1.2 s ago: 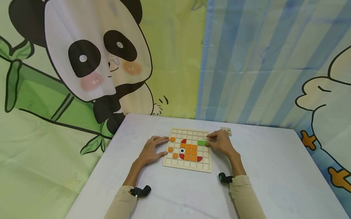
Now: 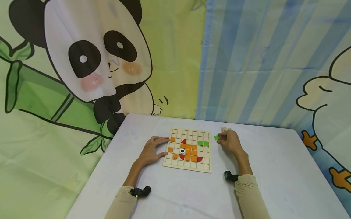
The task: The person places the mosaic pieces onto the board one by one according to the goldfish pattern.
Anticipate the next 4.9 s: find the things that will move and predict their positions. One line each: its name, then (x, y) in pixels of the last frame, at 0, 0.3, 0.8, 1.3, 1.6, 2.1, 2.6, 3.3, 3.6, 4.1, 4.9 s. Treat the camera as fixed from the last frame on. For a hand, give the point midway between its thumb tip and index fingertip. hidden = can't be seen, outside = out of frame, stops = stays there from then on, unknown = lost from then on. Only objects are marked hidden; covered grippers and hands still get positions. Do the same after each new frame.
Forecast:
green square mosaic tile: (217, 137) (216, 139) (216, 140) (218, 141) (218, 140) (215, 139) (212, 139) (209, 139) (208, 139) (205, 138) (201, 138)
right hand: (217, 138) (217, 139) (218, 141) (220, 141) (220, 141) (217, 141) (214, 140) (211, 140) (209, 139) (205, 139) (202, 139)

